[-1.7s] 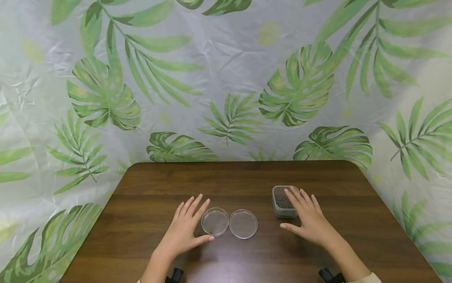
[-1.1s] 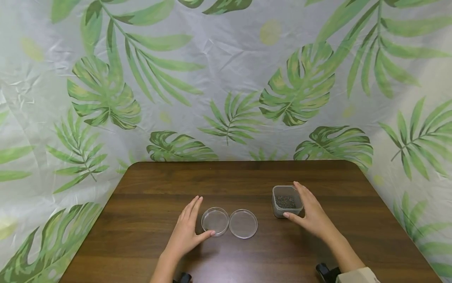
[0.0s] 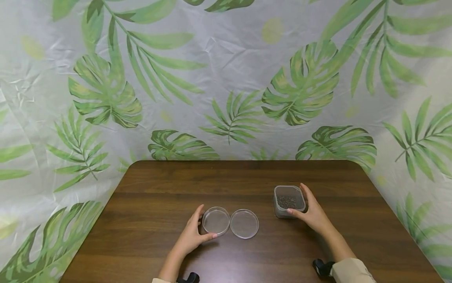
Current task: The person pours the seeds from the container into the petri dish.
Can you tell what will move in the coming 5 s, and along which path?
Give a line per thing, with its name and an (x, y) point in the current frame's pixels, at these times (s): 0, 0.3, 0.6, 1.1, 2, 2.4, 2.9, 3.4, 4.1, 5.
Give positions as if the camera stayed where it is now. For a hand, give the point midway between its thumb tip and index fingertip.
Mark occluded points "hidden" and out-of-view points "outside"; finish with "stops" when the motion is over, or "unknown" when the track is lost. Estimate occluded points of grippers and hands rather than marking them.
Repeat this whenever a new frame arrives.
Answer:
square plastic seed container: (289, 201) (289, 201) (289, 201) (290, 201) (290, 194) (284, 191) (273, 190) (255, 193) (243, 197) (235, 202)
right hand: (297, 195) (297, 195) (296, 196) (295, 197) (296, 191) (290, 187) (278, 188) (260, 192) (247, 196) (237, 201)

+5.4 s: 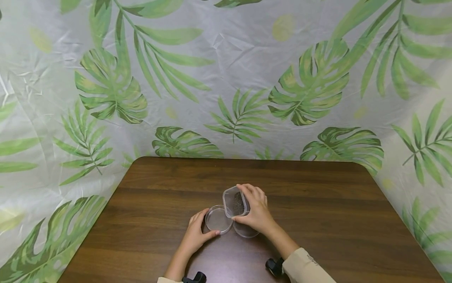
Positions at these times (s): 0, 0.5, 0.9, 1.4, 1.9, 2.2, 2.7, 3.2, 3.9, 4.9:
right hand: (238, 201) (234, 203) (232, 204) (231, 205) (230, 206) (229, 207) (228, 207) (228, 207) (231, 205) (236, 199)

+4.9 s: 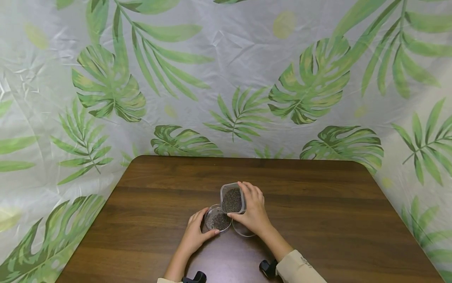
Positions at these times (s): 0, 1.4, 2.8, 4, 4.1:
square plastic seed container: (234, 199) (240, 196) (254, 195) (271, 197) (273, 197)
right hand: (236, 198) (245, 194) (260, 193) (277, 195) (279, 195)

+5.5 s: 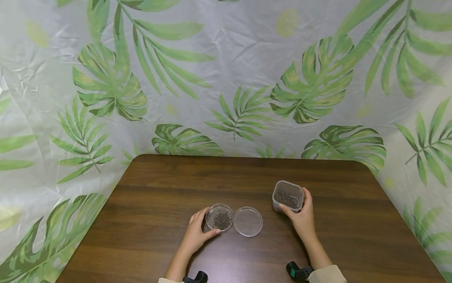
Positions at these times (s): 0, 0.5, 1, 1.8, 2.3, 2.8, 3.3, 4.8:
right hand: (294, 195) (297, 196) (298, 196) (299, 193) (297, 191) (287, 194) (274, 199) (256, 217)

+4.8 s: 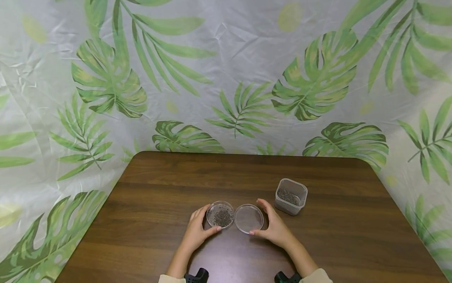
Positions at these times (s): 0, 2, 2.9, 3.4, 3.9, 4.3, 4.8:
clear petri dish lid: (249, 219) (250, 218) (248, 215) (245, 213) (242, 213) stops
right hand: (256, 214) (253, 217) (251, 212) (247, 209) (243, 207) stops

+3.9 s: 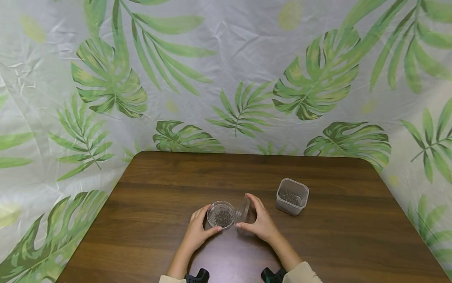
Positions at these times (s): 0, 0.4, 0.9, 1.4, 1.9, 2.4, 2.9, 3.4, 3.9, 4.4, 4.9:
clear petri dish lid: (242, 213) (241, 212) (239, 212) (239, 211) (237, 211) (234, 212) (228, 213) (225, 213) (222, 213) (222, 214) hidden
right hand: (244, 207) (243, 207) (241, 208) (241, 208) (238, 208) (235, 209) (231, 212) (229, 211) stops

